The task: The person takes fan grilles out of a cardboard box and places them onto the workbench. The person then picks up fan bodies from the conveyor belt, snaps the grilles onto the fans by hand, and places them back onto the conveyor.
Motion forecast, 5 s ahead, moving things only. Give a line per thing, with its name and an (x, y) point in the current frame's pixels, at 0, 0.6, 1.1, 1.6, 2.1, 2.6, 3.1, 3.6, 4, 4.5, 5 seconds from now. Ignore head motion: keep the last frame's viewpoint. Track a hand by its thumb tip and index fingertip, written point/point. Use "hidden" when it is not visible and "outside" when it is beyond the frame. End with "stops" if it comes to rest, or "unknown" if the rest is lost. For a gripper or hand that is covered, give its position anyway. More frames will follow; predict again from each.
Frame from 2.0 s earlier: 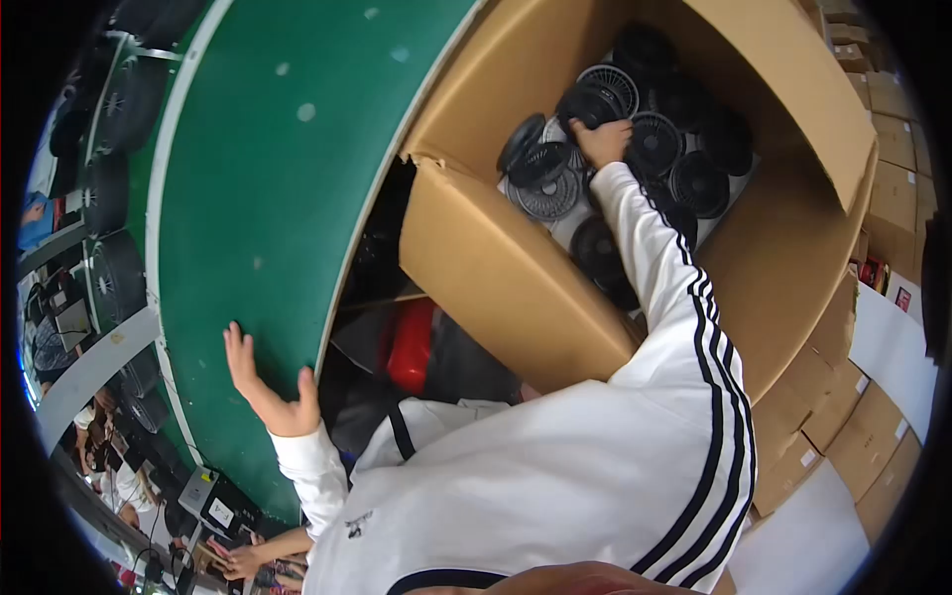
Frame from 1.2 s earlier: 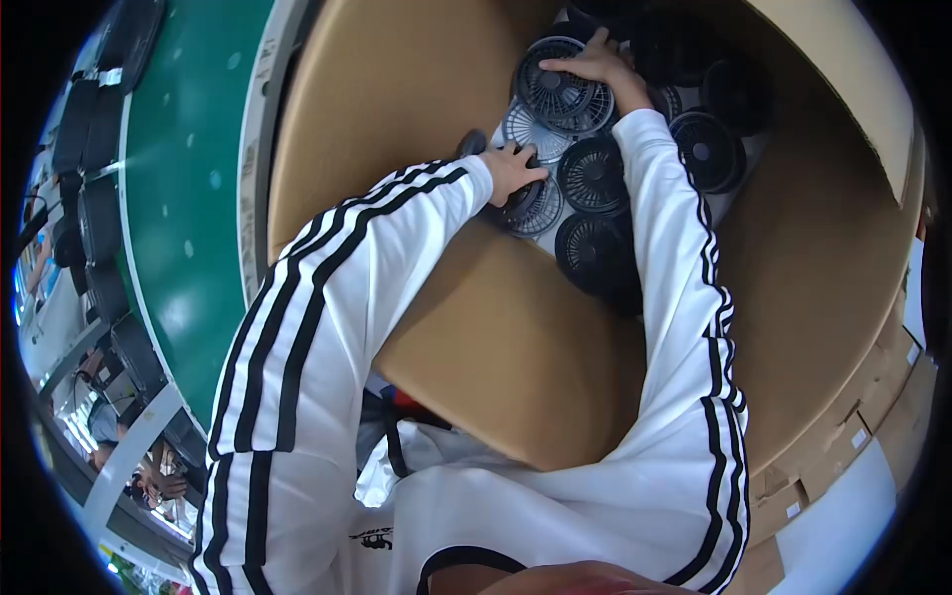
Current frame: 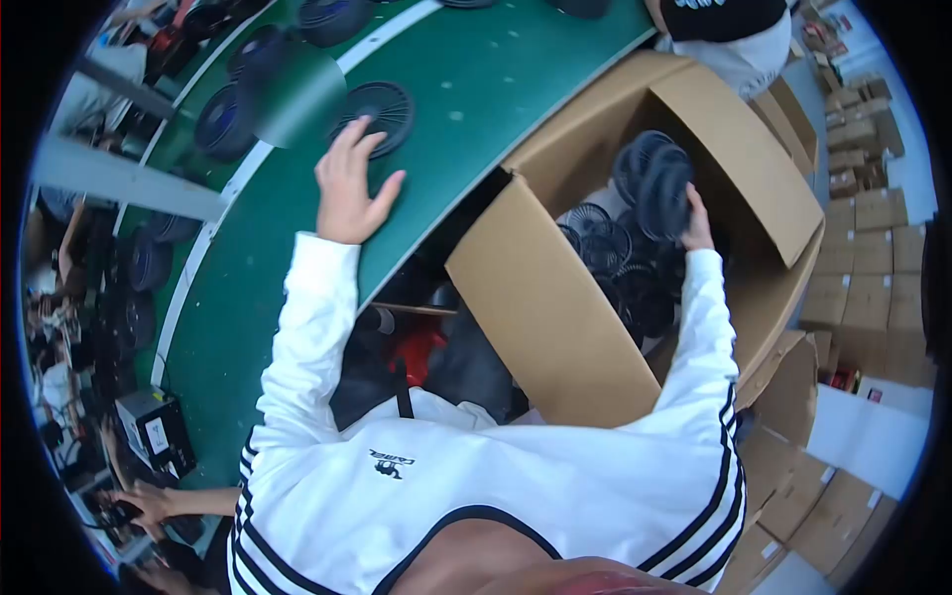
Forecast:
stack of black fan grilles: (654, 184) (447, 67) (413, 38) stops
black round fan grille: hidden hidden (505, 140) (495, 92) (522, 76) stops
small stack of fan grilles: hidden hidden (634, 234) (605, 228) (625, 229) (632, 229) (675, 183) (286, 229) (284, 208) stops
left hand: (395, 173)/(379, 131) (430, 147)/(381, 79) (467, 174)/(485, 137) (502, 138)/(485, 104) (526, 125)/(538, 81) unknown
right hand: (688, 181)/(671, 177) (462, 42)/(472, 48) (619, 240)/(647, 230) (601, 228)/(616, 222) (619, 229)/(659, 235) (625, 219)/(639, 207) (673, 179)/(695, 145) (283, 223)/(295, 196) (429, 286)/(446, 258) (664, 269)/(691, 270) (701, 234)/(707, 257)

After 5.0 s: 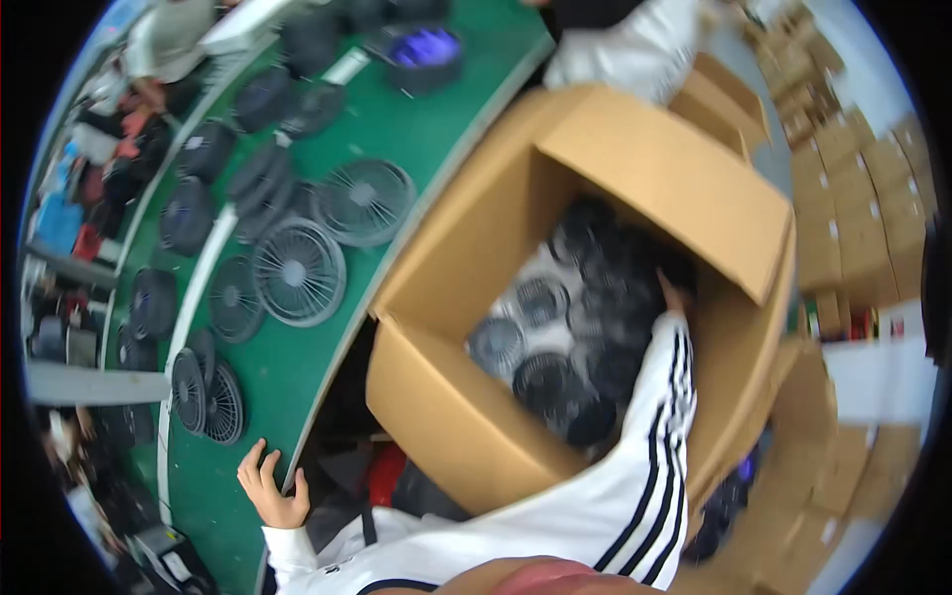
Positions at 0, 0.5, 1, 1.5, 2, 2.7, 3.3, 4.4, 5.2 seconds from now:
stack of black fan grilles: (669, 272) (658, 266) (665, 265) (648, 269) (433, 178) (367, 118) hidden hidden hidden
black round fan grille: hidden hidden hidden hidden hidden hidden (289, 143) (135, 277) (232, 509)
fan body with purple blades: (143, 403) (143, 403) (143, 403) (143, 403) (143, 403) (143, 403) (143, 403) (136, 364) (213, 495)
left hand: (294, 474)/(274, 454) (296, 480)/(274, 459) (293, 483)/(274, 461) (292, 485)/(271, 462) (284, 489)/(265, 471) (219, 476)/(198, 463) (226, 473)/(204, 455) (121, 407)/(117, 406) (197, 538)/(180, 522)
right hand: (658, 269)/(674, 288) (677, 263)/(683, 273) (677, 260)/(694, 266) (674, 290)/(662, 277) (498, 169)/(442, 148) (360, 109)/(385, 95) (261, 137)/(283, 94) (152, 278)/(127, 267) (261, 530)/(227, 515)

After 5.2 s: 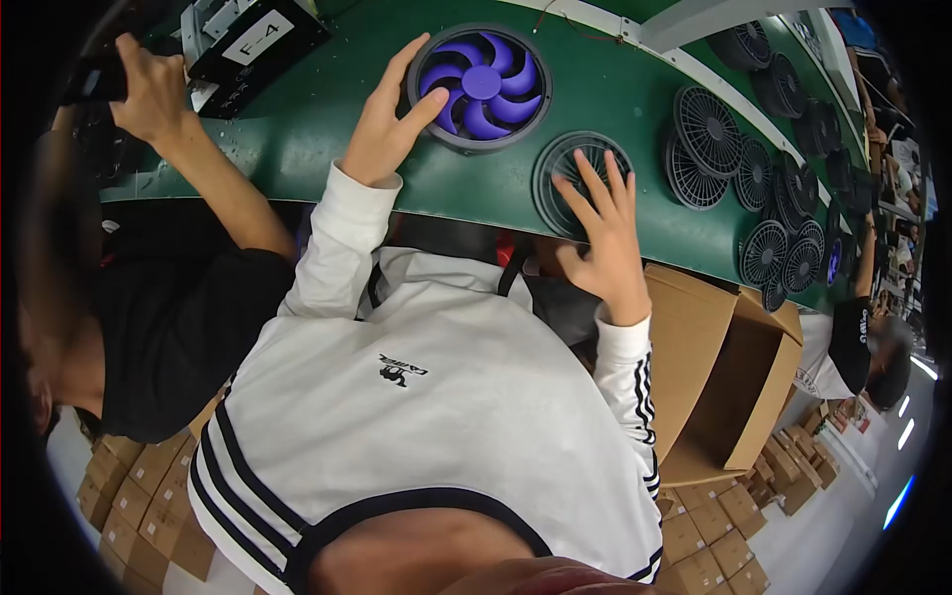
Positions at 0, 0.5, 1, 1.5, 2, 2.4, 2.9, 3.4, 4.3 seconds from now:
black round fan grille: (582, 184) (592, 185) (502, 100) (508, 102) (509, 104) (521, 99) outside outside outside
fan body with purple blades: (479, 86) (490, 99) (497, 104) (501, 105) (503, 109) (514, 104) outside outside outside
black round fan grille: hidden hidden hidden hidden hidden hidden (671, 137) (558, 155) (573, 116)
fan body with purple blades: hidden hidden hidden outside outside outside outside outside (466, 96)
left hand: (448, 94)/(426, 37) (476, 171)/(432, 37) (491, 161)/(444, 47) (491, 169)/(454, 57) (483, 167)/(448, 56) (491, 159)/(454, 55) (605, 17)/outside outside (438, 161)/(399, 51)
right hand: (566, 233)/(565, 174) (555, 213)/(606, 150) (449, 143)/(490, 59) (480, 154)/(496, 66) (474, 151)/(500, 62) (475, 135)/(512, 59) (635, 160)/(692, 123) (543, 190)/(566, 131) (511, 160)/(575, 74)

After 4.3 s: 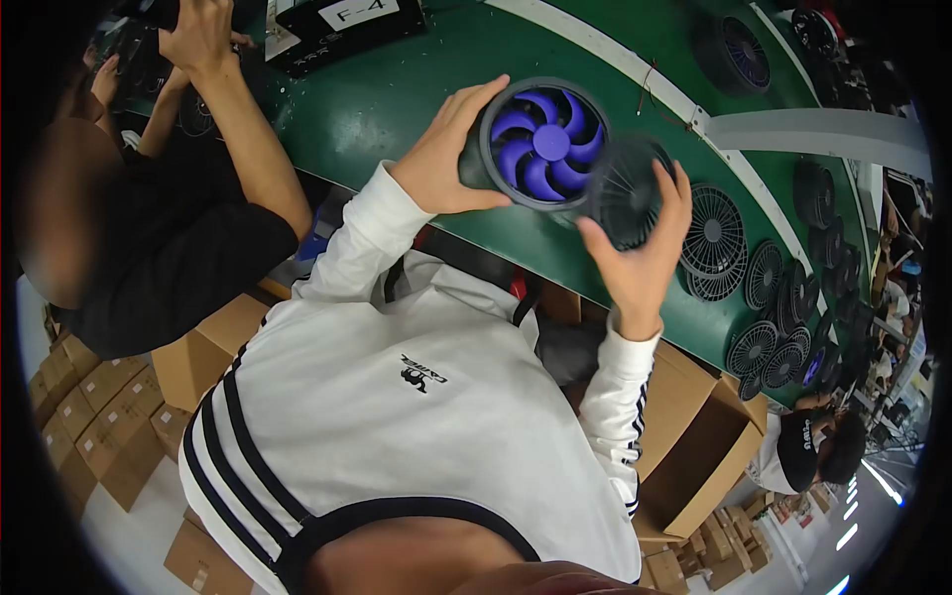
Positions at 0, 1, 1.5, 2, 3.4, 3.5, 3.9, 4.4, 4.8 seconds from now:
black round fan grille: (631, 190) (670, 4) outside hidden hidden hidden hidden hidden hidden
fan body with purple blades: (544, 143) (667, 11) (670, 6) hidden hidden hidden hidden hidden hidden
black round fan grille: (710, 229) (697, 229) (679, 228) hidden (635, 267) (619, 234) (579, 213) (650, 193) (715, 42)
fan body with purple blades: hidden hidden hidden hidden (568, 202) (565, 208) (574, 215) (643, 196) (710, 44)
black round fan grille: (714, 265) (714, 265) (714, 265) (714, 265) (714, 265) (714, 265) (714, 265) (714, 265) (686, 254)
left hand: (504, 199)/(502, 79) (656, 26)/outside outside unknown
right hand: (574, 222)/(656, 164) (680, 230)/(736, 226) (647, 231)/(710, 220) unknown

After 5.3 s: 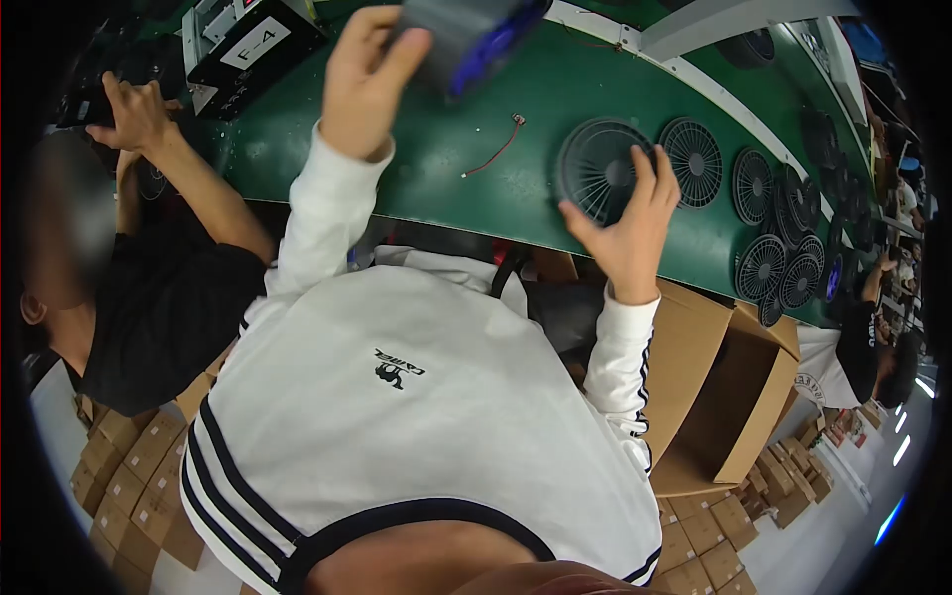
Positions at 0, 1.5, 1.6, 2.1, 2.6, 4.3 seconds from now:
black round fan grille: (607, 174) (585, 168) (586, 169) (407, 109) (413, 106) hidden
fan body with purple blades: (473, 37) (451, 110) (432, 104) (401, 114) (408, 110) hidden
left hand: (430, 45)/(422, 17) (387, 100)/(365, 51) (369, 89)/(343, 55) (435, 171)/(361, 63) (437, 174)/(374, 62) unknown
right hand: (569, 203)/(632, 150) (545, 200)/(598, 131) (547, 202)/(603, 128) (421, 176)/(378, 89) (411, 168)/(372, 102) unknown

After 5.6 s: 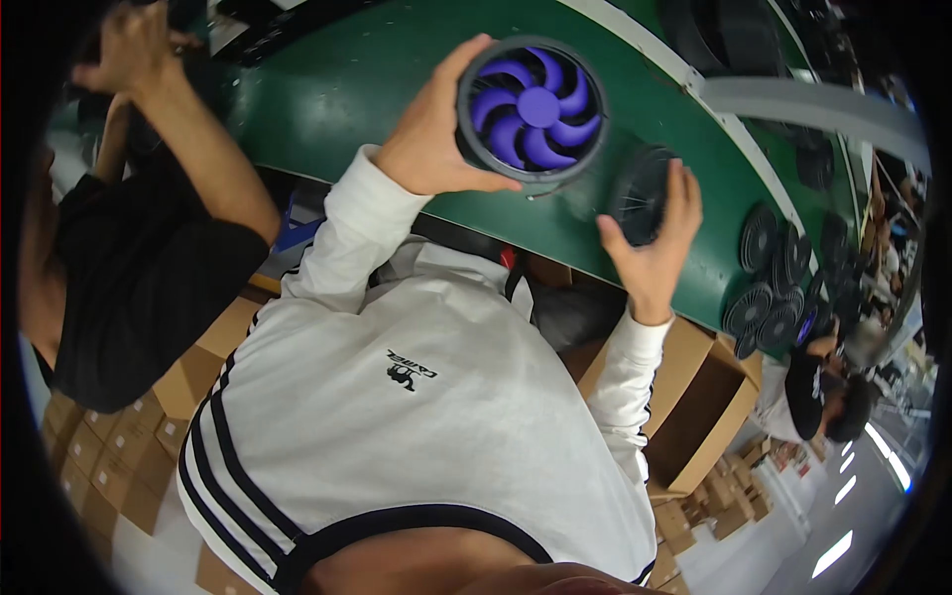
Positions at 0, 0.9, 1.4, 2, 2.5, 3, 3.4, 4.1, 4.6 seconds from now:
black round fan grille: (644, 195) (671, 50) outside hidden hidden hidden hidden hidden hidden
fan body with purple blades: (533, 112) (611, 49) outside hidden hidden hidden hidden hidden hidden
black round fan grille: (759, 238) (759, 238) (740, 237) (696, 220) (649, 211) (657, 164) (583, 147) (568, 149) (568, 156)
fan body with purple blades: hidden outside outside outside (529, 110) (555, 136) (575, 152) (558, 152) (563, 162)
left hand: (511, 185)/(479, 36) (580, 122)/outside outside outside (529, 125)/(516, 38) (518, 200)/(517, 61) (529, 205)/(548, 85) (552, 206)/(556, 86) (545, 200)/(546, 87)
right hand: (585, 219)/(670, 156) (695, 168)/(755, 153) (712, 240)/(746, 245) (658, 230)/(705, 215) (621, 240)/(665, 186) (591, 181)/(681, 125) (511, 157)/(624, 121) (511, 170)/(600, 111) (520, 184)/(592, 116)

